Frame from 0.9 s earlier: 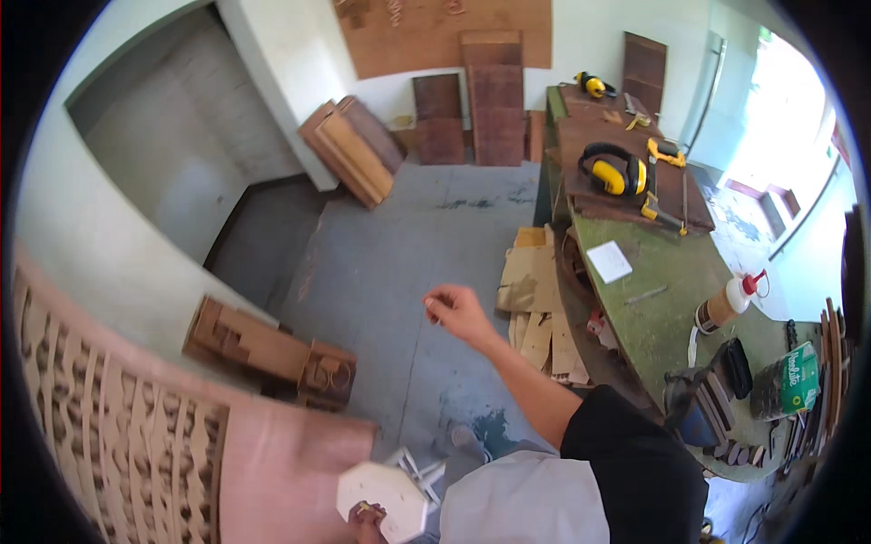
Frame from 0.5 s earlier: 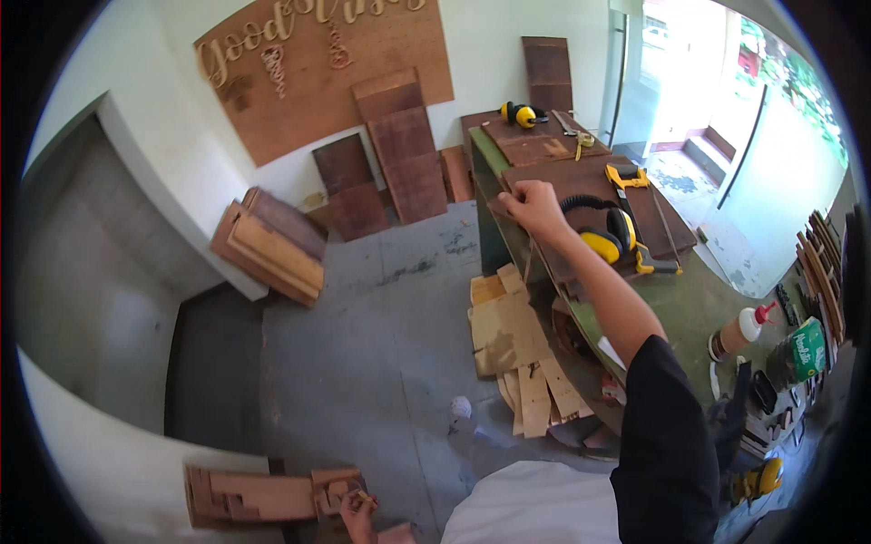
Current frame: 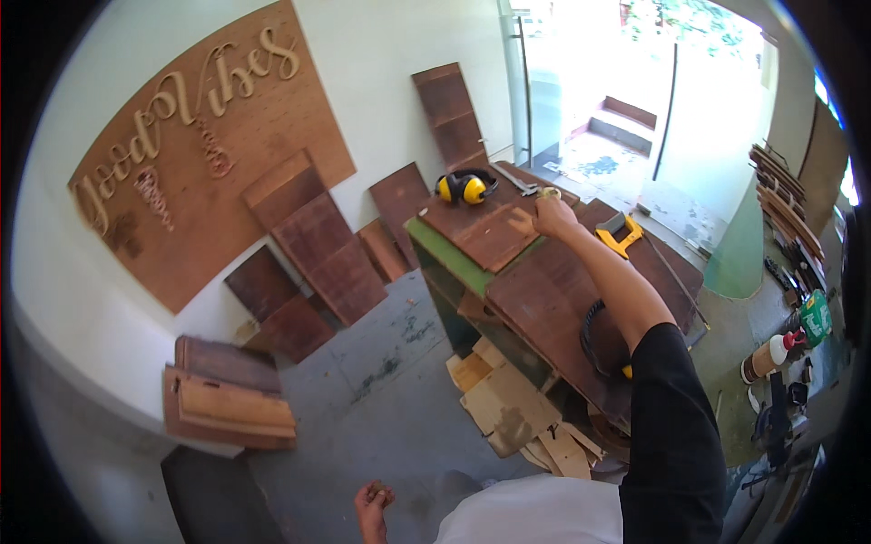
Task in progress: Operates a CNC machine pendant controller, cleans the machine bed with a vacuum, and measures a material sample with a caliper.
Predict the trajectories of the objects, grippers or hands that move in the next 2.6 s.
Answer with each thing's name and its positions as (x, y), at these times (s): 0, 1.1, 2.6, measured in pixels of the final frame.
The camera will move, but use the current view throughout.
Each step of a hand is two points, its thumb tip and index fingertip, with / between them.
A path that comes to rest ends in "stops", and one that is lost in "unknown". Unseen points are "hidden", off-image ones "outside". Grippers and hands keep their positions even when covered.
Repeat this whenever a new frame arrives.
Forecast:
metal vernier caliper: (513, 178) (530, 137) hidden
small wood sample piece: (380, 492) (397, 265) outside
left hand: (384, 493)/(381, 485) (405, 274)/(407, 268) outside
right hand: (532, 218)/(540, 214) (528, 152)/(536, 156) unknown

